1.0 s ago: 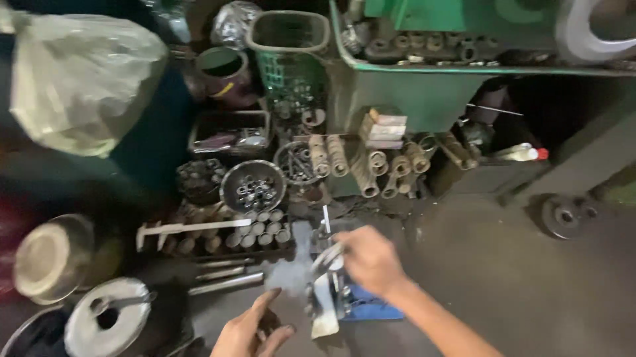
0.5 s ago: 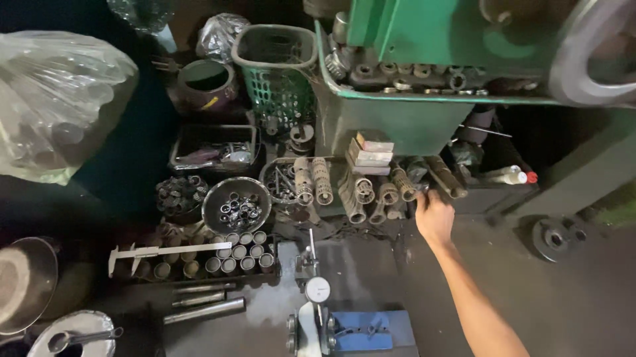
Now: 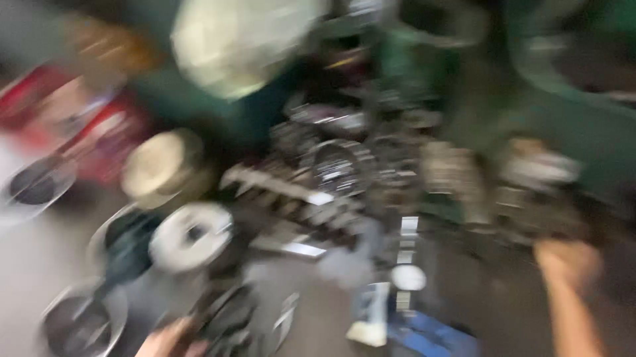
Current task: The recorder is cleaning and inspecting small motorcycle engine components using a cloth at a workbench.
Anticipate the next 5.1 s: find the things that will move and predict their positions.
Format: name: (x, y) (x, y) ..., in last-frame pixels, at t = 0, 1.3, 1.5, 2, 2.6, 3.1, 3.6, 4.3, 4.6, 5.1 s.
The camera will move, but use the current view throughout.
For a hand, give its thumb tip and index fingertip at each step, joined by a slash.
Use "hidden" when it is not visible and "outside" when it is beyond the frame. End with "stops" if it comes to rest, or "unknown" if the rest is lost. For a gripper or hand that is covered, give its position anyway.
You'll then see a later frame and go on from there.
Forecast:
dark grey cleaning cloth: (227, 319) (227, 319) (227, 319) (227, 319) (205, 331) (187, 353) outside outside (199, 338) outside
small dark ring bearing: hidden (99, 309) (99, 309) (99, 309) (99, 309) (99, 309) (94, 315) (108, 348) outside outside
small silver needle bearing cage: hidden (67, 252) (244, 172) hidden hidden hidden hidden hidden hidden hidden
right hand: (483, 222)/(484, 220) (87, 258)/(91, 251) (240, 176)/(244, 171) (222, 245)/(227, 238) (208, 327)/(213, 324) (201, 350)/(208, 347) (99, 317)/(95, 314) outside/(73, 350) outside outside

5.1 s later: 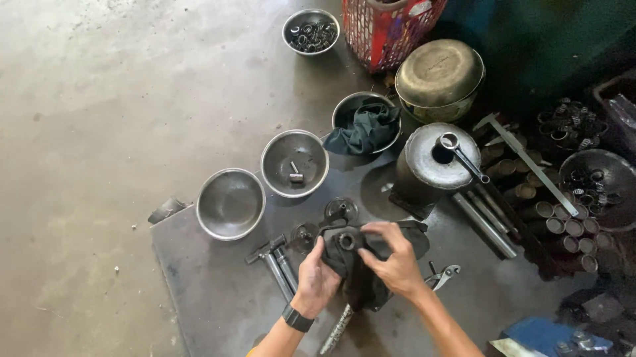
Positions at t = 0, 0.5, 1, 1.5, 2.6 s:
dark grey cleaning cloth: (366, 263) (358, 265) (351, 266) (356, 265) (356, 259)
small dark ring bearing: (346, 241) (353, 242) (356, 244) (344, 244) (333, 191)
left hand: (322, 236)/(343, 231) (316, 242)/(336, 235) (331, 247)/(344, 241) (320, 241)/(338, 237) (321, 255)/(333, 253)
right hand: (360, 250)/(362, 230) (350, 253)/(351, 232) (354, 248)/(363, 245) (348, 260)/(350, 235) (328, 197)/(331, 186)

